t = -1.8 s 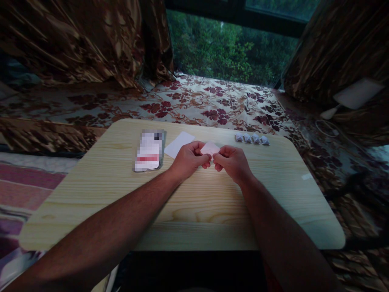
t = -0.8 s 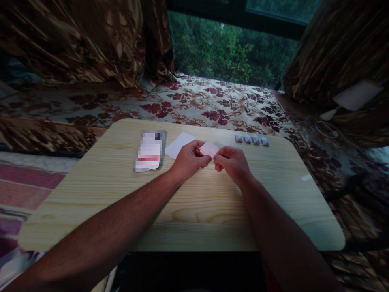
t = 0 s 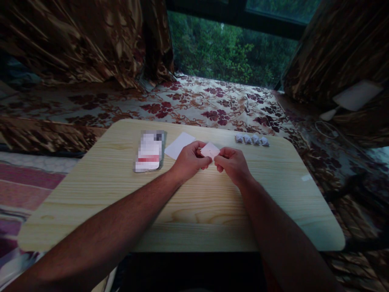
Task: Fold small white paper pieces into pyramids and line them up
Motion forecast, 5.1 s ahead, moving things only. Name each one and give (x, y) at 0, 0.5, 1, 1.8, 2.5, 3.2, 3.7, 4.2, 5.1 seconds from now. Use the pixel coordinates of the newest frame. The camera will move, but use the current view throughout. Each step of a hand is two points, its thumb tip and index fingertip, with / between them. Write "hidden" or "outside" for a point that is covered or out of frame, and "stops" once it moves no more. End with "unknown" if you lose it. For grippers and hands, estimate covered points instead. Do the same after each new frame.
left hand: (213, 161)/(211, 151) (215, 162)/(211, 151) (216, 162)/(211, 151) (216, 163)/(212, 152) (215, 162)/(211, 151) (213, 160)/(211, 154) (211, 156)/(208, 158) (211, 155)/(209, 157) (207, 148)/(204, 152)

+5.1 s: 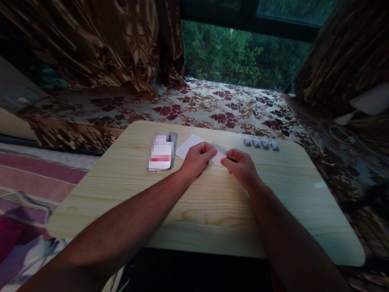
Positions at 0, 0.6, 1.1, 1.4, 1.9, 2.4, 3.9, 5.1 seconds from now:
small folded white paper: (218, 157) (216, 160) (217, 159) (220, 161) (220, 152) (218, 148) (217, 153) (218, 153)
left hand: (218, 150)/(214, 154) (219, 152)/(219, 153) (218, 153)/(216, 149) (220, 157)/(216, 155) (219, 155)/(217, 150) (220, 155)/(213, 152) (220, 158)/(220, 159) (222, 158)/(221, 160)
right hand: (222, 161)/(224, 162) (222, 161)/(220, 157) (224, 161)/(222, 153) (225, 157)/(225, 151) (230, 150)/(232, 149) (221, 157)/(225, 159) (225, 160)/(219, 162) (223, 157)/(225, 163)

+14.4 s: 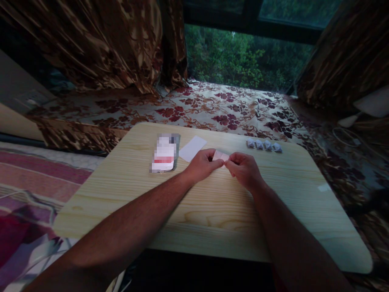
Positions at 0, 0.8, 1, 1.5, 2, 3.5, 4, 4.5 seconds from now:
small folded white paper: (221, 157) (219, 153) (219, 154) (218, 158) (219, 170) (220, 166) (223, 167) (223, 168)
left hand: (224, 162)/(221, 163) (223, 157)/(221, 158) (224, 159)/(220, 160) (224, 160)/(223, 155) (222, 165)/(221, 162) (222, 160)/(221, 155) (223, 163)/(222, 157) (225, 163)/(222, 158)

